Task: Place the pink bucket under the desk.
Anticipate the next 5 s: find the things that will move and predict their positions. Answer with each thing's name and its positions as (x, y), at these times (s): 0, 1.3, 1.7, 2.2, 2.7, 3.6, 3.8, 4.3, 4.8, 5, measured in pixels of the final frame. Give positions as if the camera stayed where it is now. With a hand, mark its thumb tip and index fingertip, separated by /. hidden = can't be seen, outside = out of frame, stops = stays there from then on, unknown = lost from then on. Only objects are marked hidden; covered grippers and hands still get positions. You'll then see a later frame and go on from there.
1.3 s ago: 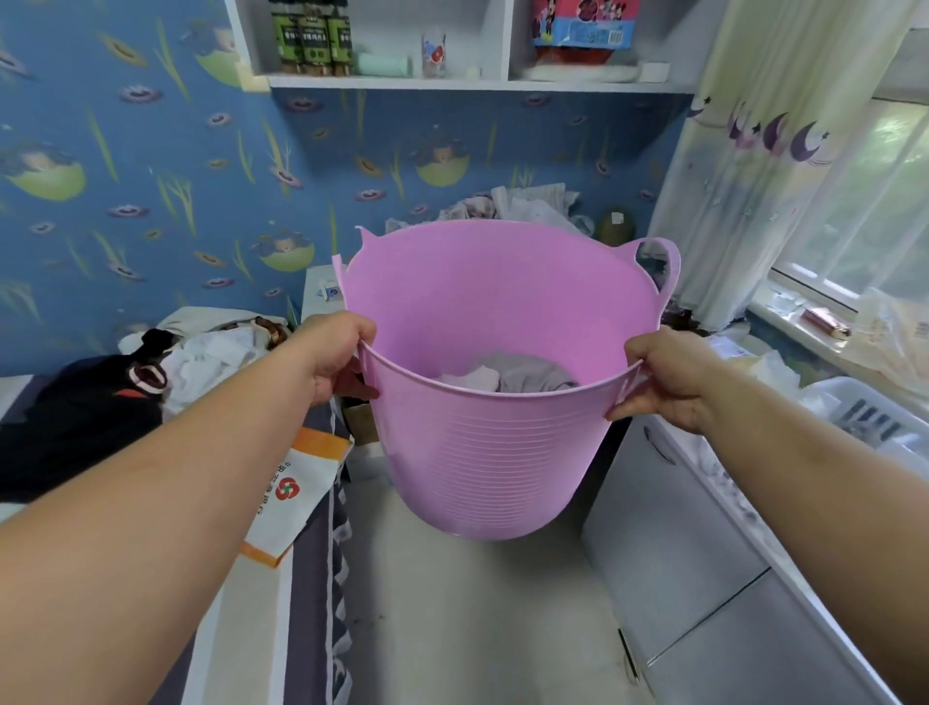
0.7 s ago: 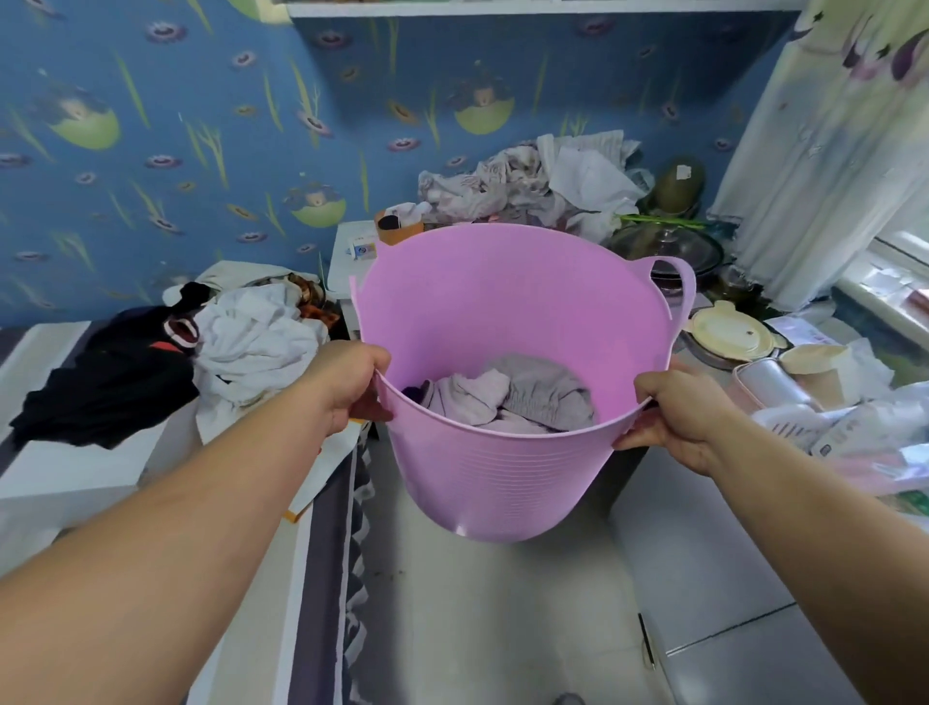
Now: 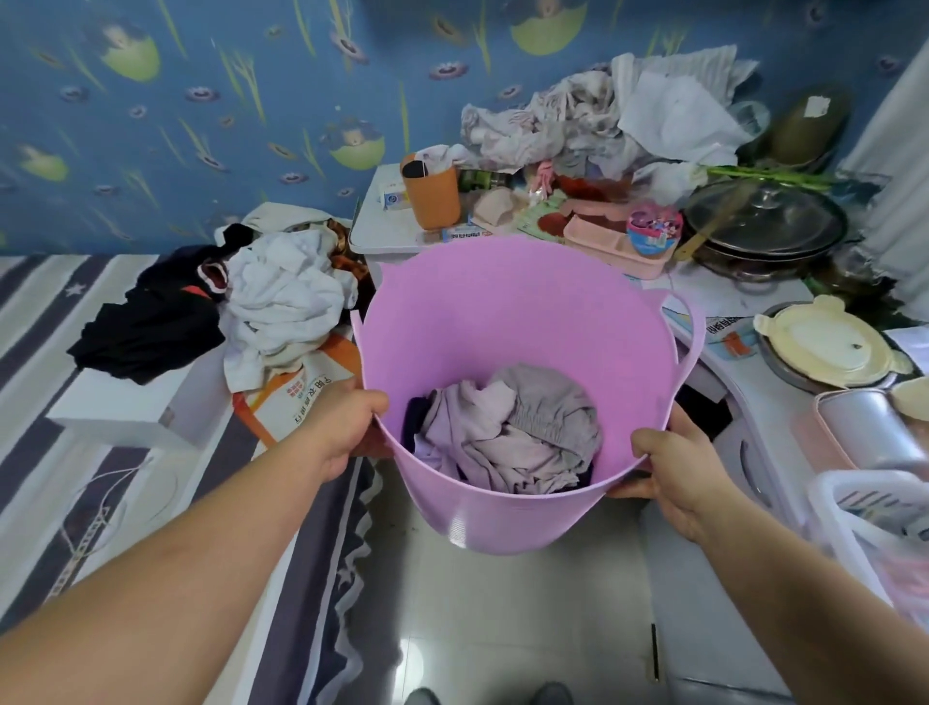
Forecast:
pink bucket with clothes: (515, 392) (494, 404) (516, 414) (556, 410) (566, 401) (571, 387) (570, 386) (571, 382) (571, 376) (571, 374)
left hand: (383, 419)/(393, 399) (401, 432)/(416, 407) (436, 442)/(447, 424) (487, 427)/(495, 412) (506, 412)/(513, 402) (517, 392)/(521, 382) (518, 390)/(522, 379) (526, 391)/(528, 382) (530, 382)/(531, 376) (532, 377)/(532, 372)
right hand: (633, 456)/(624, 401) (569, 488)/(572, 433) (582, 481)/(581, 440) (609, 464)/(609, 439) (611, 440)/(614, 418) (614, 414)/(618, 394) (615, 408)/(620, 391) (609, 405)/(614, 391) (611, 393)/(615, 383) (611, 389)/(615, 379)

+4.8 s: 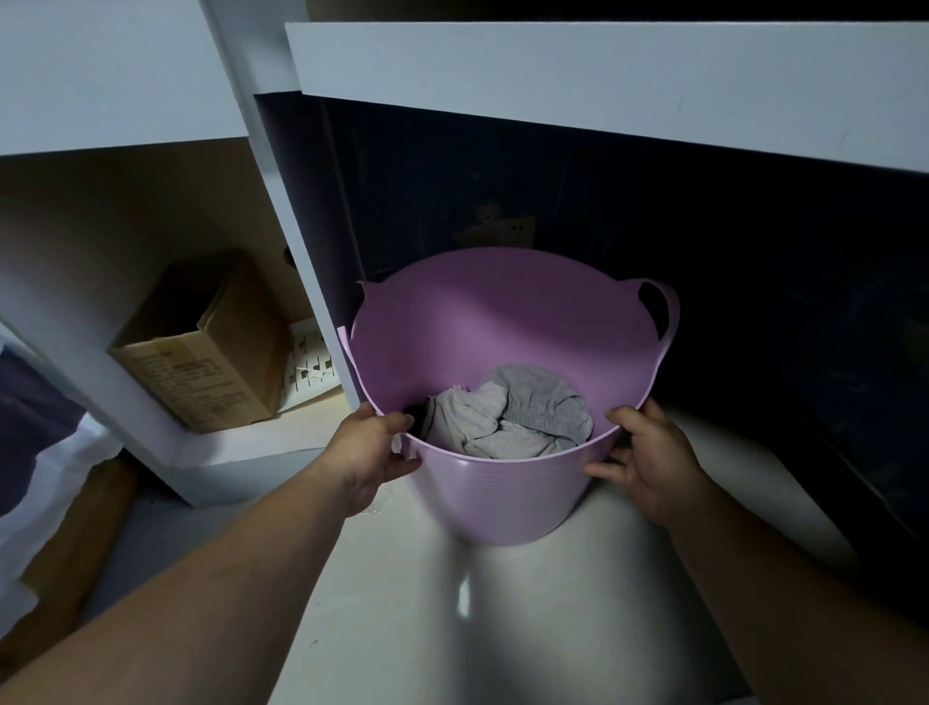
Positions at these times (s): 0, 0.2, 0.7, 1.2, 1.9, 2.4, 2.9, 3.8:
pink bucket with clothes: (505, 392) (504, 388) (500, 374) (498, 369) stops
left hand: (409, 426)/(411, 411) (413, 411)/(413, 399) (413, 387)/(414, 375) (409, 374)/(408, 366) (412, 370)/(411, 362) (407, 373)/(409, 365) (410, 370)/(411, 362) (408, 372)/(407, 374)
right hand: (606, 416)/(605, 391) (603, 407)/(604, 383) (593, 384)/(595, 365) (590, 377)/(591, 359) (595, 372)/(594, 356) (588, 366)/(589, 351) stops

